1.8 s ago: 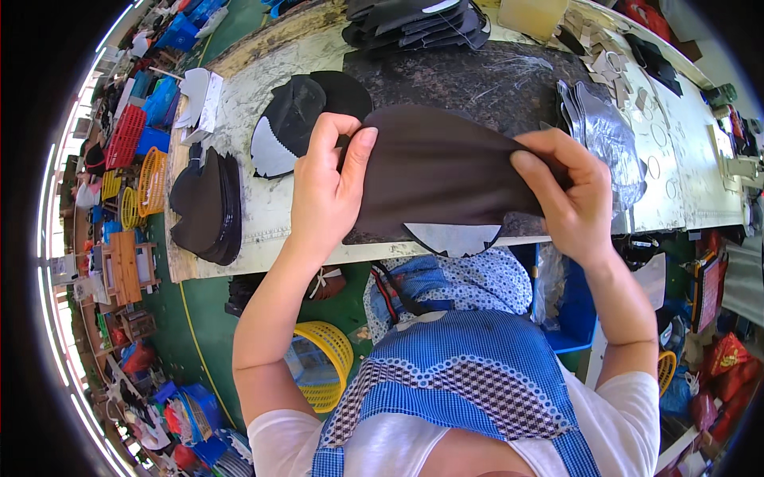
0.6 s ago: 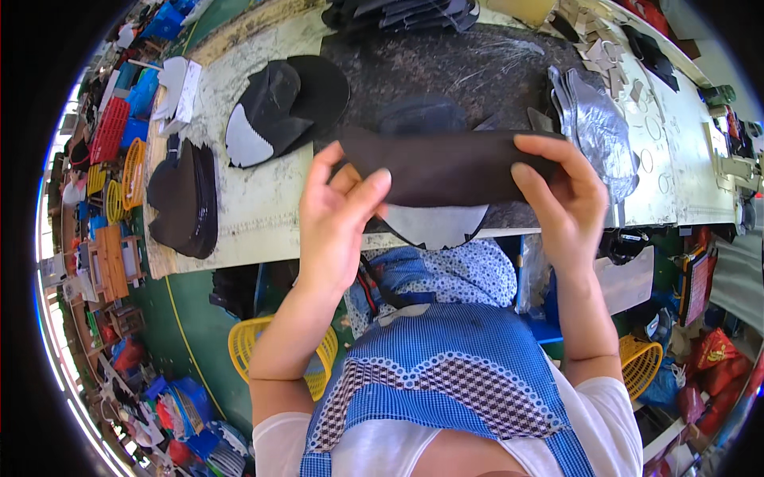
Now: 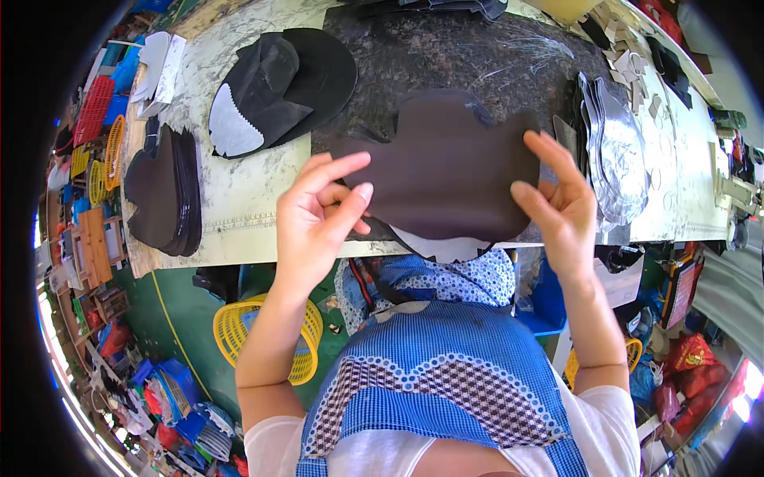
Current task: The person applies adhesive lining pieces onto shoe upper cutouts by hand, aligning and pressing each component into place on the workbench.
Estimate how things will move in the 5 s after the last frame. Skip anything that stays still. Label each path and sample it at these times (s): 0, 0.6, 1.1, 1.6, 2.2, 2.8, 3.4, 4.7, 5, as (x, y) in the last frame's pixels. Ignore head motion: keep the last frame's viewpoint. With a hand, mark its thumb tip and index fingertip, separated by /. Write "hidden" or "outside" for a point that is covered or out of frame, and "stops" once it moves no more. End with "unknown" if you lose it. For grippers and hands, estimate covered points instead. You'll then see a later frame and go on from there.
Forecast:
dark brown lining piece: (617, 145) (617, 145) (617, 145) (617, 145) (625, 132) (550, 167) (566, 193) (532, 384) (529, 323)
black shoe upper with white toe patch: (254, 98) (254, 98) (254, 98) (271, 95) (445, 171) stops
clear plastic backing film: hidden hidden hidden hidden hidden hidden hidden (522, 270) (630, 349)
left hand: (367, 192)/(365, 160) (327, 192)/(329, 160) (383, 251)/(431, 201) (242, 161)/(232, 144) (477, 265)/(494, 227) (564, 135)/(565, 146) (561, 207)/(563, 175) (492, 413)/(514, 425) (568, 313)/(582, 301)
right hand: (520, 187)/(533, 137) (570, 202)/(575, 152) (472, 206)/(452, 171) (417, 249)/(409, 151) (623, 170)/(626, 167) (580, 164)/(577, 125) (603, 157)/(594, 150) (538, 292)/(544, 290) (676, 281)/(595, 227)

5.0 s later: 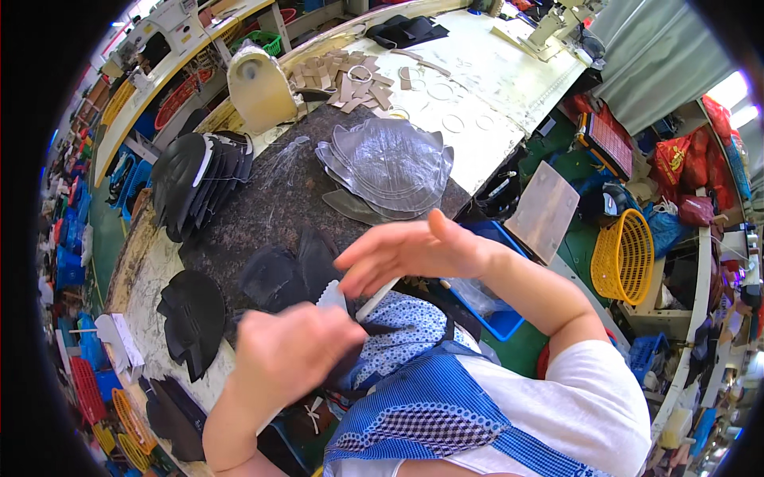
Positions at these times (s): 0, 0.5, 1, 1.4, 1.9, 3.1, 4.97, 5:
dark brown lining piece: (344, 358) (262, 296) (275, 251) (269, 218) (321, 359) (282, 323) stops
black shoe upper with white toe patch: (192, 320) (192, 320) (192, 320) (192, 320) (192, 320) (192, 320) (211, 319) (211, 319)
left hand: (361, 331)/(341, 322) (237, 274)/(188, 240) (266, 208)/(283, 196) (189, 248)/(224, 216) (308, 395)/(282, 368) (308, 374)/(291, 317) (215, 346)/(217, 348) (216, 347)/(217, 342)
right hand: (435, 211)/(343, 261) (262, 259)/(254, 255) (341, 179)/(275, 171) (374, 139)/(315, 153) (372, 321)/(352, 292) (411, 357)/(393, 364) (227, 353)/(226, 332) (227, 352)/(225, 332)

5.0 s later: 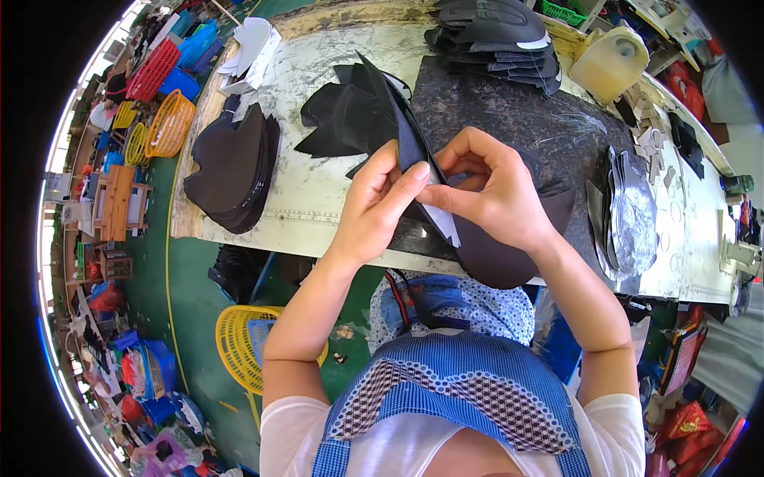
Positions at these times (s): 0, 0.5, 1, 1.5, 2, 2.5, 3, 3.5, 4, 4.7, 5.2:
dark brown lining piece: (634, 215) (634, 215) (634, 215) (632, 202) (580, 191) (571, 223) (546, 237) (549, 370) (568, 242) (627, 223) (556, 172)
black shoe upper with white toe patch: (412, 137) (501, 101) (526, 216) (567, 235) stops
black shoe upper with white toe patch: (406, 149) (400, 139) (367, 118) stops
clear plastic backing film: hidden hidden hidden hidden hidden hidden hidden (539, 326) (595, 337) (595, 337) hidden
left hand: (424, 168)/(426, 165) (382, 156)/(386, 144) (465, 233)/(492, 203) (506, 285)/(530, 245) (597, 188)/(599, 184) (593, 197)/(591, 200) (558, 329)/(555, 329) (533, 399)/(539, 404) (603, 196)/(589, 173) (639, 201)/(656, 190) (505, 105)/(530, 125)
right hand: (428, 185)/(444, 168) (525, 119)/(529, 138) (549, 258)/(546, 266) (631, 237)/(634, 238) (603, 203)/(601, 172) (616, 193)/(603, 176) (572, 290)/(556, 283) (552, 332)/(546, 334) (678, 253)/(611, 222) (735, 181)/(707, 150) (643, 214)/(645, 181)

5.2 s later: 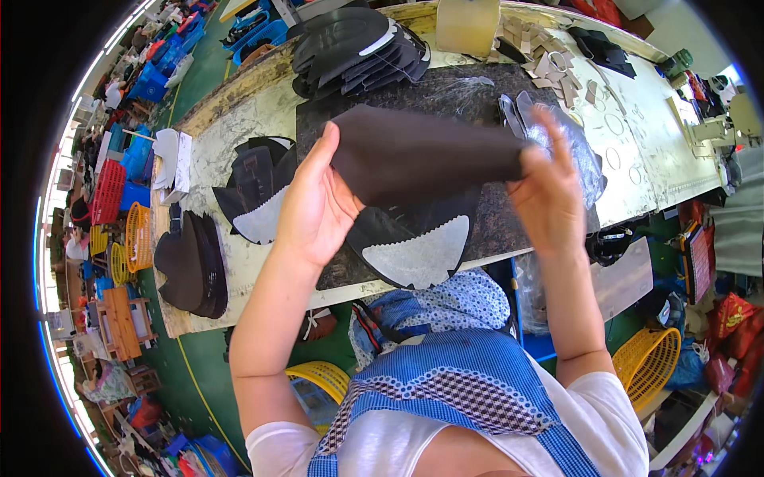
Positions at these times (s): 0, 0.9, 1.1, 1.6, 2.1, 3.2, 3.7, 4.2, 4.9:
dark brown lining piece: (424, 155) (398, 206) (405, 215) (399, 217) (399, 217) hidden hidden hidden hidden
dark brown lining piece: (573, 153) (573, 153) (573, 153) (573, 153) (573, 153) (553, 144) (554, 133) (450, 174) (442, 149)
black shoe upper with white toe patch: (257, 193) (257, 193) (257, 193) (257, 193) (257, 193) (407, 213) (395, 223) stops
left hand: (333, 129)/(372, 128) (349, 229)/(341, 204) (359, 240)/(355, 217) (317, 259)/(312, 227) (370, 290)/(391, 249) (432, 287)/(438, 262) (445, 277)/(450, 252) (431, 159)/(441, 148) (452, 175)/(446, 171)
right hand: (535, 147)/(533, 111) (472, 206)/(472, 168) (470, 222)/(470, 184) (531, 217)/(507, 169) (395, 247)/(377, 211) (552, 182)/(559, 176) (553, 166)/(558, 164) (451, 166)/(438, 137) (470, 121)/(459, 118)

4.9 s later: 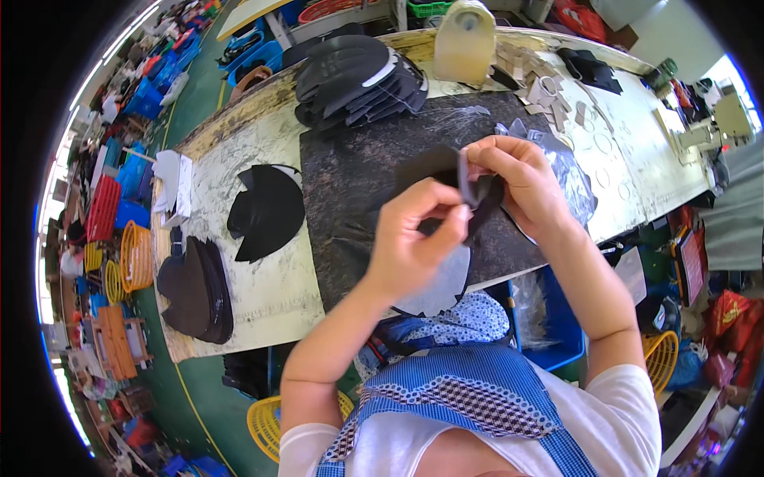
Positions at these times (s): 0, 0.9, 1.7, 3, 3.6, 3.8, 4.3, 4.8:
dark brown lining piece: (448, 185) (504, 380) (421, 219) (408, 251) (414, 255) stops
clear plastic backing film: (466, 179) (531, 315) (521, 325) hidden hidden hidden hidden hidden
left hand: (460, 212)/(454, 208) (479, 395)/(490, 401) (369, 170)/(339, 144) (363, 280)/(356, 256) (334, 288)/(331, 262) (366, 309)/(390, 264) (368, 298)/(374, 296) (297, 240)/(274, 215)
right hand: (474, 160)/(464, 157) (561, 331)/(563, 325) (434, 183)/(429, 173) (471, 248)/(469, 207) (516, 241)/(499, 203) (485, 270)/(440, 247) (407, 288)/(382, 246) (411, 289)/(400, 237)

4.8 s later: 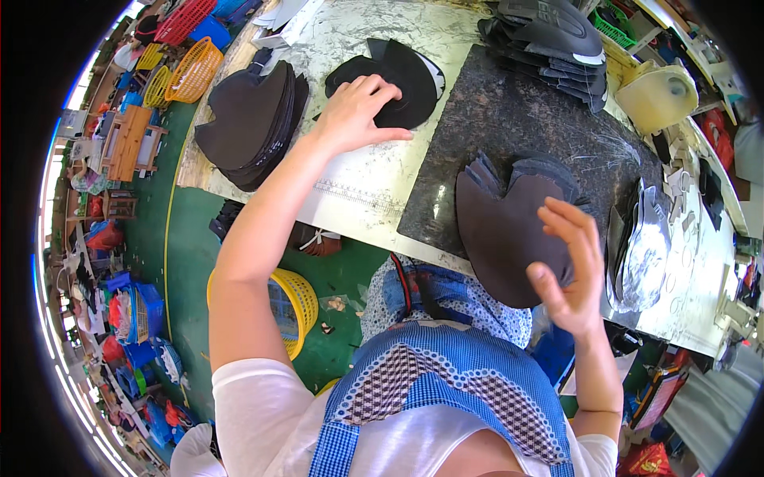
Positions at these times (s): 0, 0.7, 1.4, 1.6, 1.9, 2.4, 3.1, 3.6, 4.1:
dark brown lining piece: (645, 250) (645, 250) (645, 250) (657, 238) (628, 212) (621, 224) (597, 349) (566, 422) (610, 228)
black shoe upper with white toe patch: (388, 86) (491, 119) (558, 235) stops
black shoe upper with white toe patch: (436, 81) (378, 95) (387, 105) stops
clear plastic backing film: hidden hidden hidden hidden hidden hidden hidden (539, 343) (593, 368)
left hand: (404, 135)/(396, 97) (304, 90)/(308, 100) (503, 287)/(537, 268) (513, 290)/(543, 265) (623, 281)/(633, 270) (627, 194)/(627, 202) (580, 348)/(576, 349) (527, 459)/(533, 435) (640, 190)/(620, 166)
right hand: (527, 269)/(546, 213) (572, 116)/(552, 129) (641, 285)/(640, 284) (645, 268)/(647, 268) (650, 236)/(630, 223) (637, 218)/(642, 188) (595, 319)/(580, 309) (548, 356)/(545, 356) (640, 256)/(638, 246)

